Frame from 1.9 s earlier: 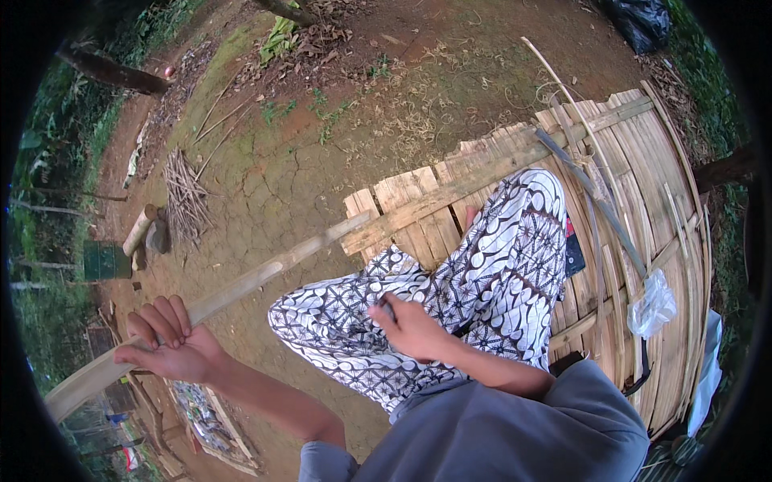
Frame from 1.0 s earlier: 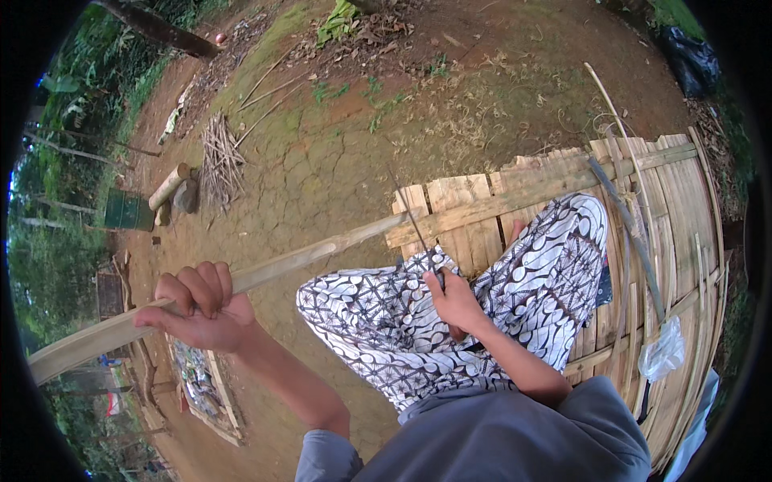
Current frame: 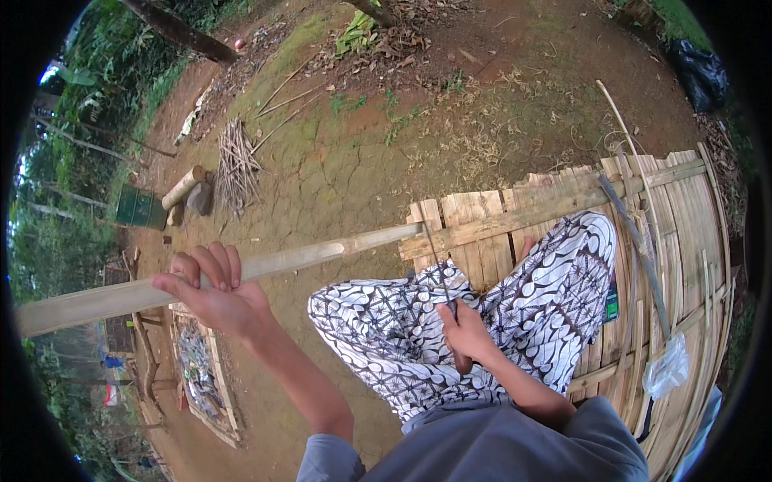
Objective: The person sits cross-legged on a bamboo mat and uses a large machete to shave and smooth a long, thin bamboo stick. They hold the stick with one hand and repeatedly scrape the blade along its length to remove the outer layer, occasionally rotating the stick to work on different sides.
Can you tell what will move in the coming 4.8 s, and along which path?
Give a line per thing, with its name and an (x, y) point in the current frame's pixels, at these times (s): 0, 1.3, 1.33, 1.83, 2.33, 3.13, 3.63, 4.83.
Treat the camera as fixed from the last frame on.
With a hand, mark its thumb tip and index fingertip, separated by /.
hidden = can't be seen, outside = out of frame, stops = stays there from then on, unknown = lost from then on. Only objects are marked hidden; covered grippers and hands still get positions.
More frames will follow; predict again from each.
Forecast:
long flat bamboo stick: (247, 268) (239, 265) (239, 262) (219, 268) (206, 266) (215, 289) (237, 310) (252, 316)
machete with wooden handle: (440, 272) (425, 297) (435, 289) (418, 297) (365, 267) (421, 277) (439, 273) (459, 280)
left hand: (150, 278)/(197, 282) (151, 271)/(197, 279) (151, 269)/(197, 278) (155, 269)/(198, 275) (175, 290)/(210, 261) (192, 314)/(236, 276) (199, 336)/(257, 310) (203, 332)/(261, 314)
right hand: (436, 306)/(445, 315) (429, 326)/(434, 329) (435, 318)/(438, 324) (427, 332)/(434, 334) (410, 352)/(417, 346) (435, 328)/(440, 333) (451, 321)/(454, 329) (460, 315)/(463, 324)

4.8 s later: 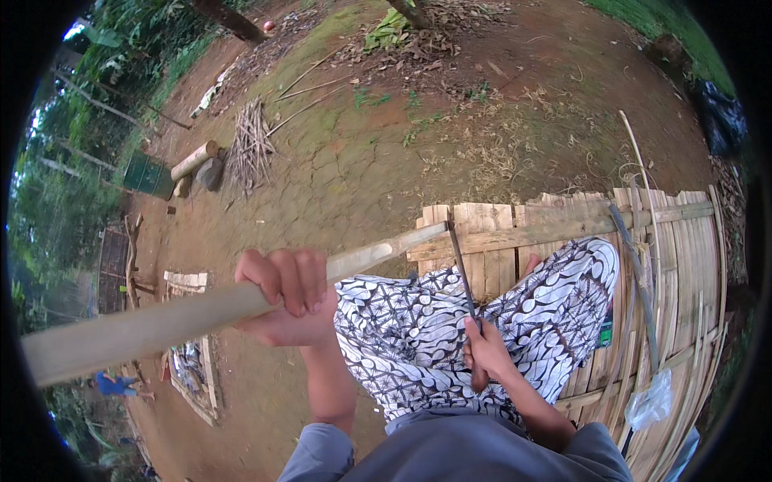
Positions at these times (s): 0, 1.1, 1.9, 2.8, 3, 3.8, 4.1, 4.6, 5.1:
long flat bamboo stick: (265, 296) (348, 252) (349, 254) (254, 275) (262, 279) (238, 238) (225, 230) (237, 231) (243, 234)
machete with wooden handle: (467, 289) (509, 298) (509, 298) (471, 288) (444, 259) (408, 254) (389, 269) (398, 270) (403, 268)
left hand: (212, 307)/(275, 295) (192, 276)/(252, 280) (200, 273)/(249, 281) (212, 279)/(269, 276) (212, 278)/(272, 277) (176, 255)/(240, 234) (193, 247)/(248, 217) (204, 238)/(251, 215) (215, 245)/(265, 219)
right hand: (460, 324)/(461, 333) (509, 330)/(521, 320) (615, 325)/(624, 311) (483, 372)/(492, 360) (481, 371)/(474, 359) (458, 356)/(461, 349) (428, 363)/(435, 352) (431, 357)/(442, 352) (432, 358)/(446, 350)

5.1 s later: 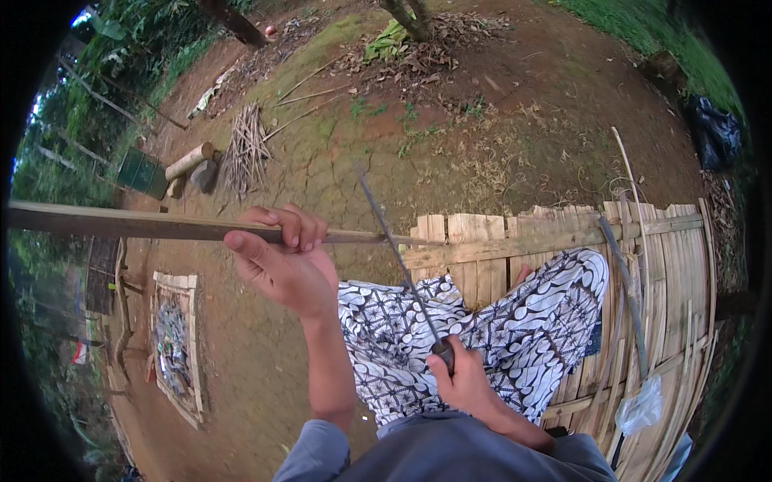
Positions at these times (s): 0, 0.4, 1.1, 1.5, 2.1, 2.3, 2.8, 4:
long flat bamboo stick: (253, 231) (255, 235) (268, 244) (261, 238) (270, 227) (266, 223) (274, 217) (305, 210)
machete with wooden handle: (405, 271) (409, 268) (371, 257) (408, 282) (401, 259) (450, 292) (456, 282) (460, 293)
left hand: (225, 241)/(274, 218) (220, 243)/(269, 222) (231, 257)/(283, 231) (222, 247)/(272, 225) (224, 233)/(273, 211) (219, 226)/(265, 206) (211, 219)/(256, 198) (224, 193)/(245, 178)
right hand: (426, 361)/(440, 354) (426, 351)/(441, 344) (411, 363)/(428, 351) (416, 354)/(431, 347) (416, 341)/(432, 335) (442, 325)/(455, 325) (438, 337)/(447, 340) (445, 344)/(455, 347)

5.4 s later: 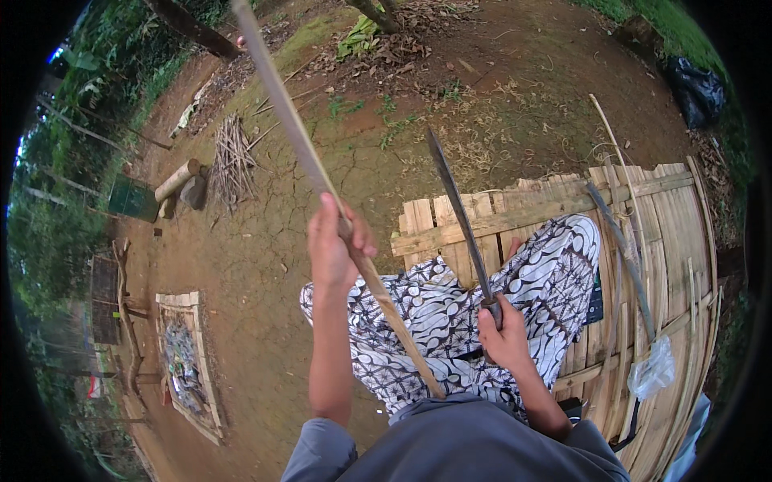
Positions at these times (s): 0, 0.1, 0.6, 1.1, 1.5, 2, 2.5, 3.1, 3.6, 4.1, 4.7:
long flat bamboo stick: (328, 195) (349, 194) (393, 194) (419, 190) (424, 175) (422, 152) (434, 173) (450, 146) (472, 140) (532, 130) (574, 128)
machete with wooden handle: (466, 229) (470, 226) (466, 224) (397, 308) (435, 281) (434, 324) (460, 174) (463, 136) (488, 53) outside outside
left hand: (317, 193)/(348, 214) (342, 203)/(372, 226) (395, 271)/(432, 280) (430, 307)/(437, 331) (432, 299)/(442, 331) (437, 303)/(448, 332) (438, 303)/(450, 333) (450, 302)/(458, 334) (465, 296)/(473, 327) (490, 308)/(496, 325) (493, 330)/(499, 351)
right hand: (481, 311)/(486, 316) (485, 315)/(490, 320) (491, 323)/(501, 315) (465, 339)/(473, 308) (495, 298)/(516, 274) (489, 298)/(508, 275) (511, 215)/(532, 207) (525, 174)/(547, 165) (553, 82)/(575, 78) outside/(608, 2) outside

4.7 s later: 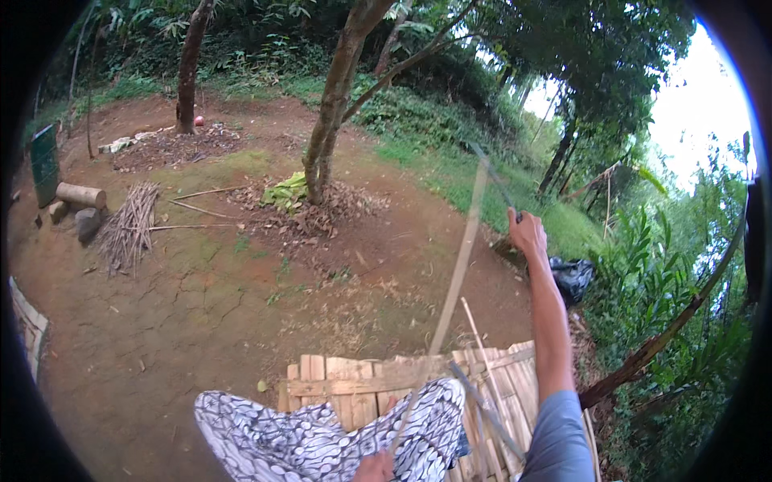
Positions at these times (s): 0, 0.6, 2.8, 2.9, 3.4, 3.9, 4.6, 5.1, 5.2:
long flat bamboo stick: (446, 316) (402, 299) (361, 331) (374, 329) (322, 283) (277, 247) (373, 278) (350, 302) (349, 308)
machete with wooden handle: (501, 189) (488, 261) (360, 371) (355, 396) (380, 344) (399, 315) (391, 301) (328, 366) (317, 388)
left hand: (382, 452)/(388, 470) (353, 440)/(364, 451) (346, 439)/(345, 436) (348, 439)/(347, 437) (316, 410)/(318, 407) (282, 370)/(287, 356) (323, 382)/(329, 373) (320, 387)/(329, 404) (324, 394)/(332, 408)
right hand: (512, 210)/(520, 223) (493, 292)/(487, 311) (399, 389)/(408, 379) (404, 390)/(411, 379) (413, 372)/(423, 376) (423, 362)/(426, 376) (418, 375)/(420, 371) (387, 401)/(398, 390) (381, 409)/(393, 396)

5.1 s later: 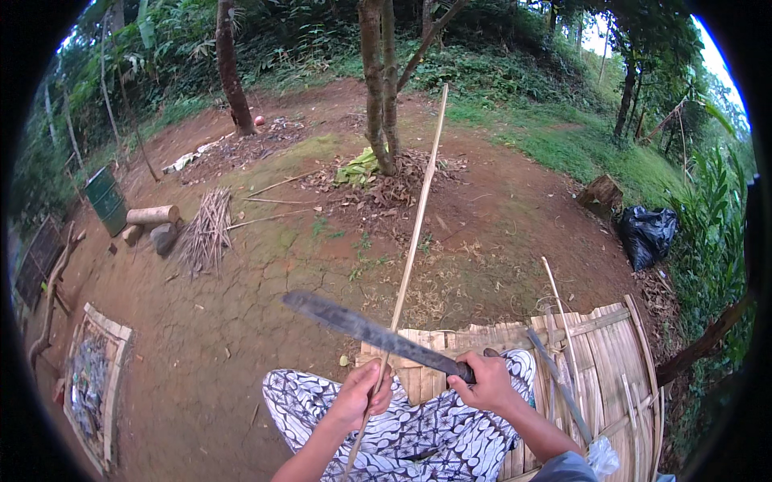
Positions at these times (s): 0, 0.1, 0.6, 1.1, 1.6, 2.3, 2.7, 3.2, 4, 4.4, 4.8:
long flat bamboo stick: (408, 275) (407, 280) (402, 316) (401, 340) (393, 344) (390, 330) (383, 338) (396, 339) (400, 330) (368, 337) (367, 325)
machete with wooden handle: (388, 341) (376, 363) (408, 329) (444, 275) (444, 299) (480, 258) (418, 313) (445, 274) (471, 281) (471, 268) (403, 322)
left hand: (375, 363)/(383, 381) (380, 370)/(387, 384) (375, 391)/(382, 407) (372, 409)/(379, 428) (364, 410)/(370, 426) (360, 422)/(365, 433) (374, 404)/(377, 399) (369, 419)/(366, 404) (367, 413)/(367, 403) (353, 415)/(356, 425) (352, 400)/(357, 413)
right hand: (447, 379)/(460, 366) (439, 387)/(454, 373) (456, 352)/(473, 343) (469, 322)/(483, 325) (475, 327)/(487, 323) (501, 290)/(506, 300) (453, 343)/(458, 344) (468, 302)/(482, 307) (494, 309)/(502, 317) (496, 313)/(498, 328) (454, 354)/(463, 350)

